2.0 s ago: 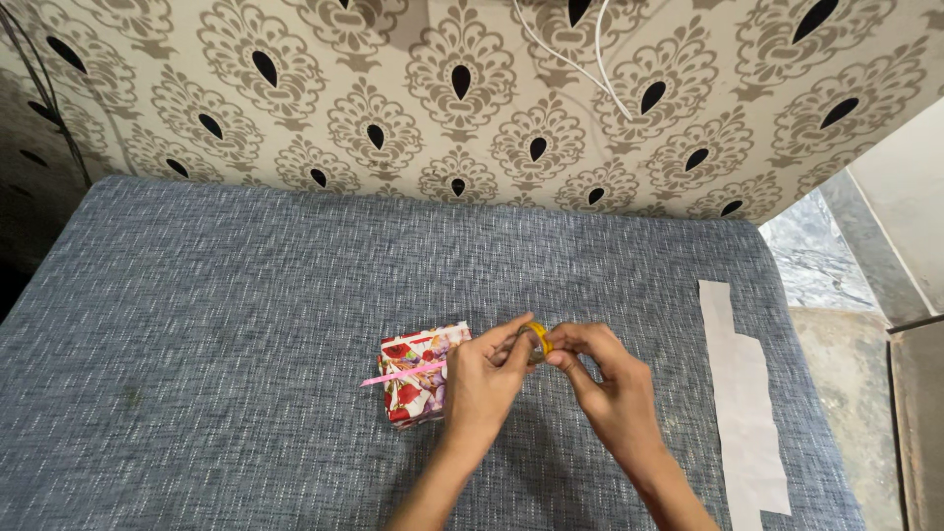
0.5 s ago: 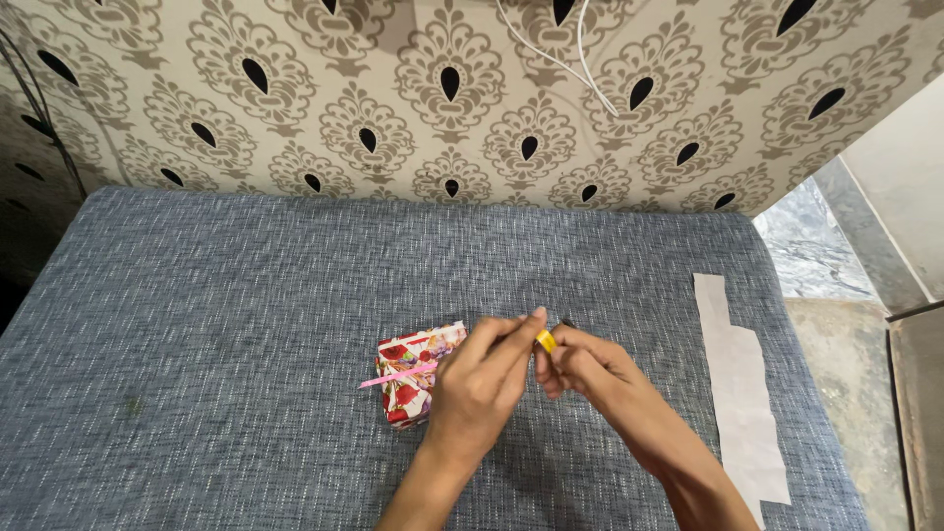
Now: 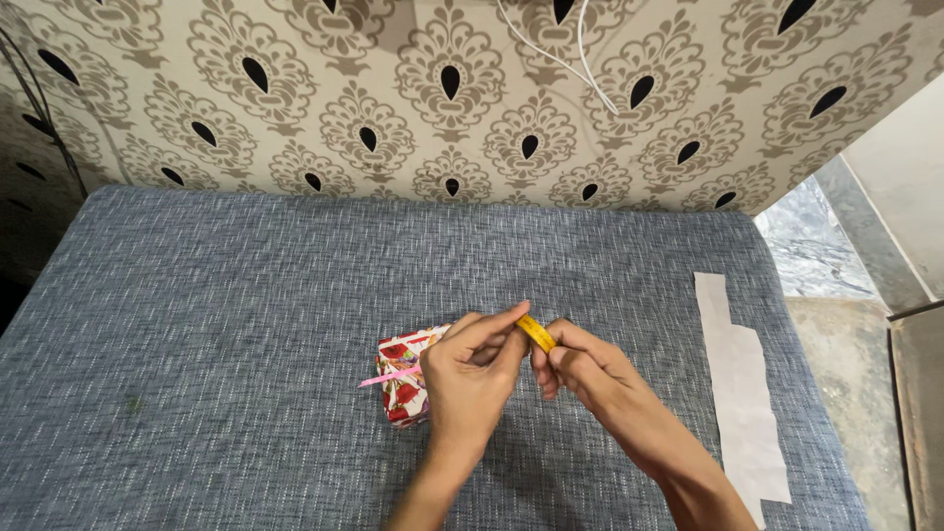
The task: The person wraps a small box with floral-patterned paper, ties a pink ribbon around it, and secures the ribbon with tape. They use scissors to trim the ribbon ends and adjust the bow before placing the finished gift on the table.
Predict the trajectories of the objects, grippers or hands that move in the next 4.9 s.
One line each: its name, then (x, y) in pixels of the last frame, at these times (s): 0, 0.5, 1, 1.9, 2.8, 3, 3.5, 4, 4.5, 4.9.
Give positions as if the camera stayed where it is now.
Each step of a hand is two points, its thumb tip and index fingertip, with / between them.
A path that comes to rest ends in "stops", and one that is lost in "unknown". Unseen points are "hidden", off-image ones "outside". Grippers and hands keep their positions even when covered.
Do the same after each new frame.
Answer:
yellow tape roll: (534, 335) (540, 336) (543, 334) (539, 340) (529, 326) (538, 329) (543, 334) (550, 325) (562, 355) (567, 354)
left hand: (520, 331)/(523, 299) (524, 335)/(528, 303) (526, 331)/(532, 300) (523, 335)/(531, 306) (520, 324)/(522, 288) (521, 333)/(526, 299) (527, 351)/(530, 306) (537, 354)/(533, 311) (554, 374)/(550, 373) (554, 374)/(561, 381)
right hand: (557, 352)/(539, 371) (566, 355)/(545, 373) (569, 350)/(542, 367) (564, 354)/(543, 376) (550, 360)/(536, 332) (555, 352)/(543, 338) (565, 345)/(543, 349) (564, 343)/(572, 317) (580, 355)/(568, 336) (594, 345)/(580, 329)

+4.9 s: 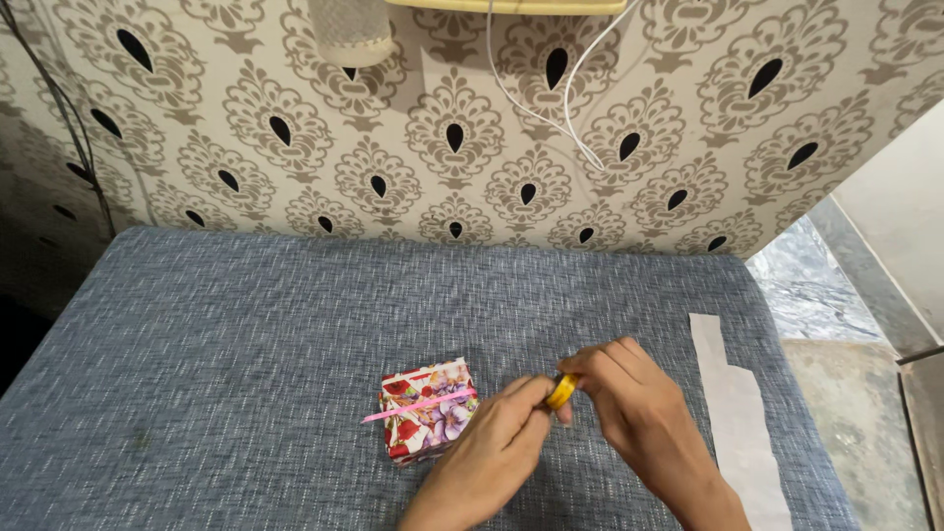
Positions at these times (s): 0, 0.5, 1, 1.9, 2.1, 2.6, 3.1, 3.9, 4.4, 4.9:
yellow tape roll: (561, 391) (565, 391) (562, 386) (528, 443) (512, 462) (463, 447) (434, 426) (428, 375) (428, 379) (447, 356)
left hand: (548, 410)/(555, 417) (552, 405)/(549, 415) (555, 395)/(550, 404) (468, 441)/(496, 382) (451, 460)/(473, 396) (430, 449)/(463, 384) (401, 434)/(431, 383) (402, 404)/(425, 381) (408, 397)/(429, 387) (426, 378)/(463, 378)
right hand: (586, 382)/(573, 367) (585, 388)/(574, 371) (583, 378)/(573, 359) (580, 468)/(561, 427) (570, 489)/(548, 460) (517, 497)/(509, 447) (472, 463)/(444, 466) (442, 398)/(450, 358) (422, 398)/(420, 362) (473, 359)/(459, 325)

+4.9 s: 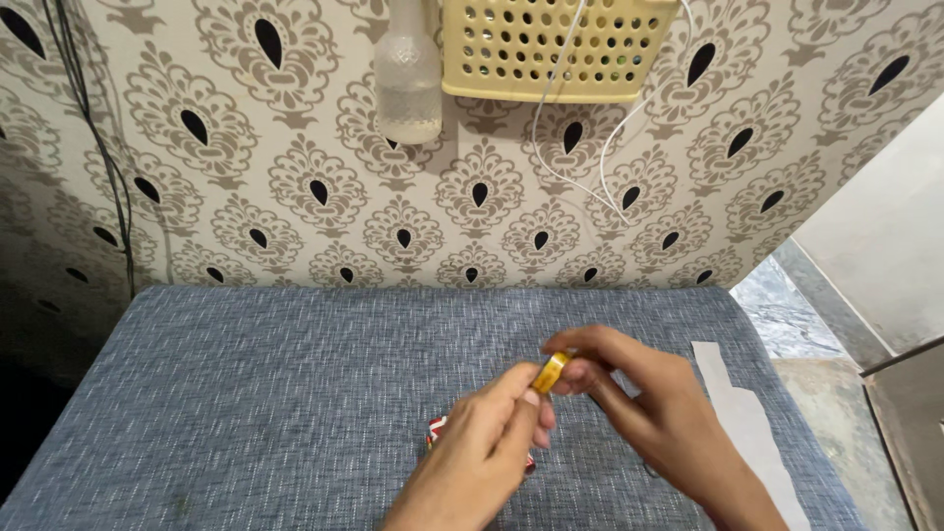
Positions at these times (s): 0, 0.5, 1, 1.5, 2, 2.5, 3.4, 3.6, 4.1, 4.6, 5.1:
yellow tape roll: (550, 373) (536, 364) (518, 368) (523, 375) (531, 375) (514, 393) (567, 429) (573, 437) (578, 430) (569, 422) (575, 431)
dark green-handled scissors: hidden hidden hidden (635, 434) (635, 434) (635, 434) (632, 419) (628, 418) (642, 421) (653, 443) (658, 445)
left hand: (538, 393)/(563, 391) (533, 399)/(534, 383) (525, 383)/(515, 390) (547, 384)/(536, 374) (544, 396)/(542, 382) (543, 393)/(542, 365) (582, 440)/(584, 412) (592, 449)/(591, 422) (596, 443)/(591, 414) (587, 432)/(585, 407) (593, 443)/(593, 419)
right hand: (575, 374)/(556, 346) (571, 380)/(570, 356) (555, 398)/(560, 374) (565, 366)/(562, 363) (560, 368)/(551, 365) (562, 376)/(562, 375) (648, 458)/(652, 431) (645, 453)/(645, 430) (657, 454)/(650, 436) (670, 494)/(675, 478) (666, 496)/(677, 490)

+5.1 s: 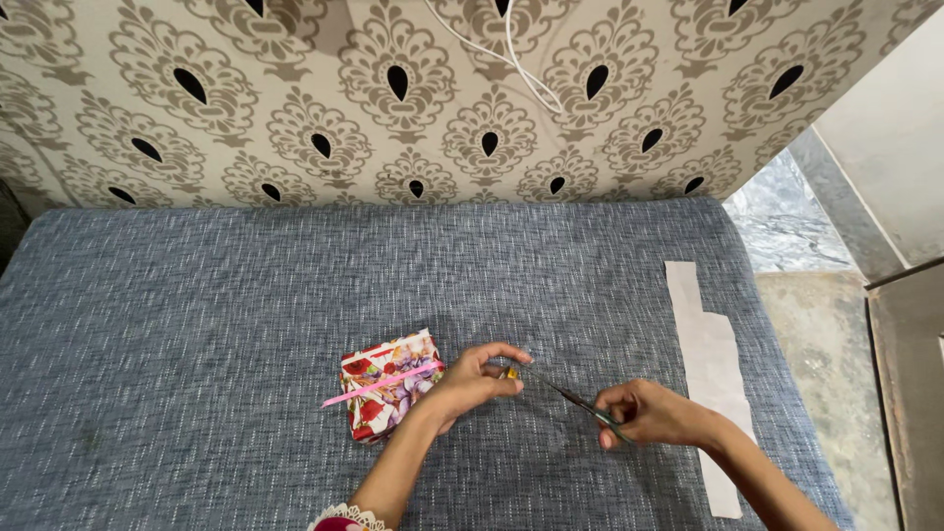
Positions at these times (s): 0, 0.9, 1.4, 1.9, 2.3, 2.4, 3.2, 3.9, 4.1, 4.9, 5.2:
floral gift box with pink ribbon: (391, 383) (391, 383) (391, 383) (391, 383) (391, 383) (373, 400) (310, 386) (298, 400) (298, 394) (318, 390) (321, 389)
dark green-handled scissors: (578, 401) (583, 359) (545, 372) stops
left hand: (522, 390)/(528, 363) (516, 398)/(516, 331) (528, 418)/(522, 382) (496, 415)/(492, 374) (341, 386)/(329, 378) (326, 386)/(335, 386) (374, 402)/(349, 367) (380, 409)/(332, 364) (368, 390)/(330, 357) (371, 383)/(320, 341) (374, 383)/(328, 340)
right hand: (596, 445)/(610, 438) (606, 394)/(612, 372) (555, 389)/(554, 368) (508, 374)/(507, 372) (443, 370)/(454, 340) (440, 374)/(458, 335) (412, 389)/(447, 342) (370, 390)/(359, 342) (370, 391)/(360, 332) (391, 389)/(386, 391) (387, 397)/(389, 390)

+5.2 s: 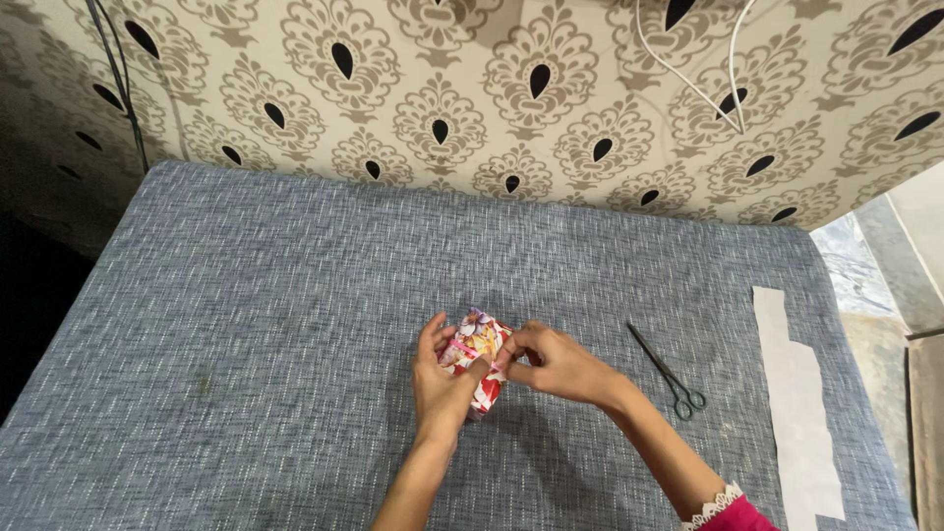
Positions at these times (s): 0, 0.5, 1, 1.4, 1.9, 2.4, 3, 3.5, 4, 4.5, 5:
floral gift box with pink ribbon: (476, 357) (477, 357) (483, 357) (483, 356) (486, 356) (523, 383) (508, 372) (487, 358) (488, 359) (490, 317) (485, 273)
left hand: (490, 360)/(443, 314) (489, 359)/(444, 313) (488, 362)/(442, 314) (485, 360)/(442, 313) (491, 357)/(442, 311) (477, 352)/(473, 325) (457, 369)/(462, 358) (446, 373)/(441, 357) (421, 361)/(422, 349) (432, 315)/(434, 291) (419, 269)/(430, 249)
right hand: (507, 374)/(505, 369) (497, 368)/(503, 361) (496, 362)/(513, 331) (490, 374)/(512, 328) (509, 358)/(532, 331) (560, 385)/(579, 361) (563, 371)/(560, 353) (535, 362)/(531, 347) (545, 352)/(533, 339) (544, 316)/(536, 288) (538, 284)/(533, 258)

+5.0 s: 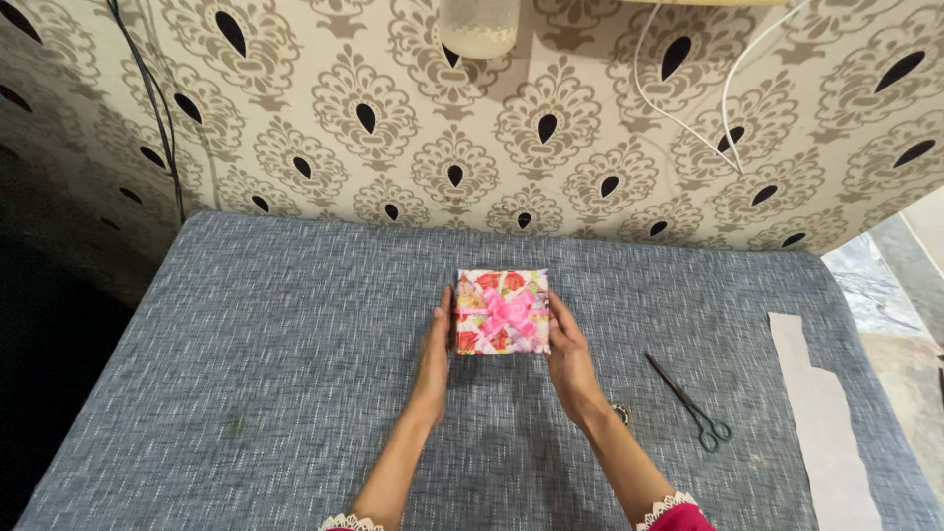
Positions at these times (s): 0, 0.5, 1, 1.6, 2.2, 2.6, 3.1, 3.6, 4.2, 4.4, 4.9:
floral gift box with pink ribbon: (501, 313) (506, 318) (487, 339) (483, 346) (483, 346) (483, 346) (483, 346) (483, 346) (483, 346) (486, 337) (501, 321)
left hand: (438, 312)/(447, 291) (432, 308)/(453, 290) (425, 328)/(439, 327) (459, 372)/(455, 337) (471, 393)/(463, 355) (474, 390)/(473, 362) (459, 366)/(462, 369) (476, 360)/(472, 330) (426, 345)/(429, 334) (427, 346)/(443, 341) (423, 331)/(449, 308)
right hand: (553, 322)/(546, 296) (552, 332)/(548, 292) (537, 342)/(532, 320) (535, 359)/(533, 333) (521, 389)/(520, 355) (511, 390)/(507, 360) (516, 375)/(512, 359) (506, 365)/(506, 331) (552, 342)/(544, 329) (536, 353)/(530, 334) (558, 339)/(551, 317)

